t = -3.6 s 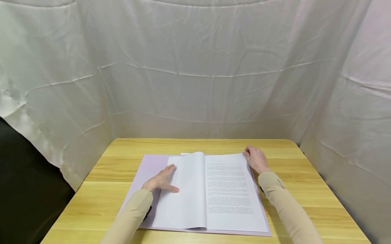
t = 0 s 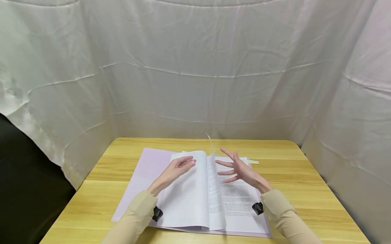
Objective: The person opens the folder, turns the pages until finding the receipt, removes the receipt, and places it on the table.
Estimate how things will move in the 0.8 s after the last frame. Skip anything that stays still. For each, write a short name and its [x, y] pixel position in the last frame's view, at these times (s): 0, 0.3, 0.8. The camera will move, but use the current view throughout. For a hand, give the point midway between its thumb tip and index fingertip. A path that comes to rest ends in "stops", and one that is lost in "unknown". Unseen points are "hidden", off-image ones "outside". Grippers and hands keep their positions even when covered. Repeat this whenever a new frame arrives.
white printed page: [215, 186] [209, 185] [204, 183]

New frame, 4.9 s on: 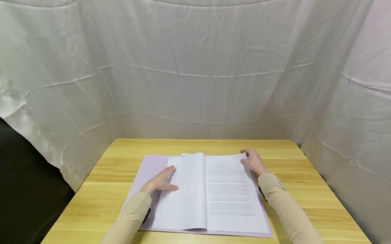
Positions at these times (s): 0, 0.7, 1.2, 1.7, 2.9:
white printed page: [233, 192] [233, 192] [233, 191] [233, 189] [225, 186]

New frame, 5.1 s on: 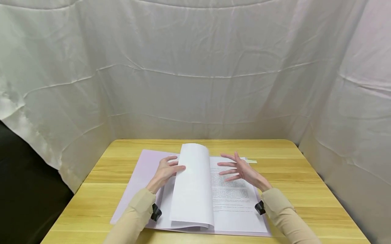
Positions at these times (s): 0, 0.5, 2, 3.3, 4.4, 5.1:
white printed page: [192, 185] [186, 188] [183, 191] stops
left hand: [182, 162] [174, 166] [170, 174] [175, 178] stops
right hand: [228, 155] [229, 163] [239, 161] [242, 156] [245, 156] [238, 157]

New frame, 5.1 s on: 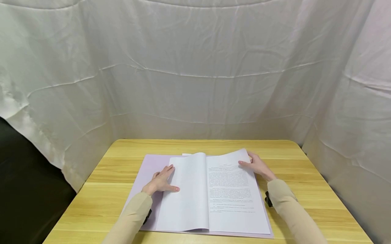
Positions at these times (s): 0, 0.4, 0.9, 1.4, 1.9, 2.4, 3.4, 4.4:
white printed page: [234, 192] [235, 190] [235, 188] [233, 187] [227, 186] [217, 187] [210, 185] [201, 184]
right hand: [241, 157] [242, 161] [242, 159] [242, 154] [237, 151] [232, 151] [228, 152] [229, 157]

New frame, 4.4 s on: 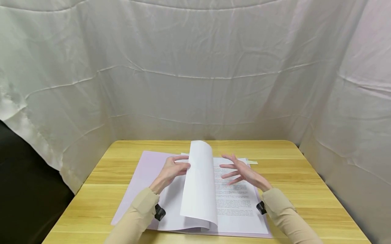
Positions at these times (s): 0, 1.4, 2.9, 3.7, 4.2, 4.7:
white printed page: [200, 184] [184, 189] stops
left hand: [191, 162] [169, 175] [174, 176] [176, 177] [178, 180] [178, 181]
right hand: [227, 157] [233, 166] [240, 160] [243, 158] [239, 160] [238, 164]

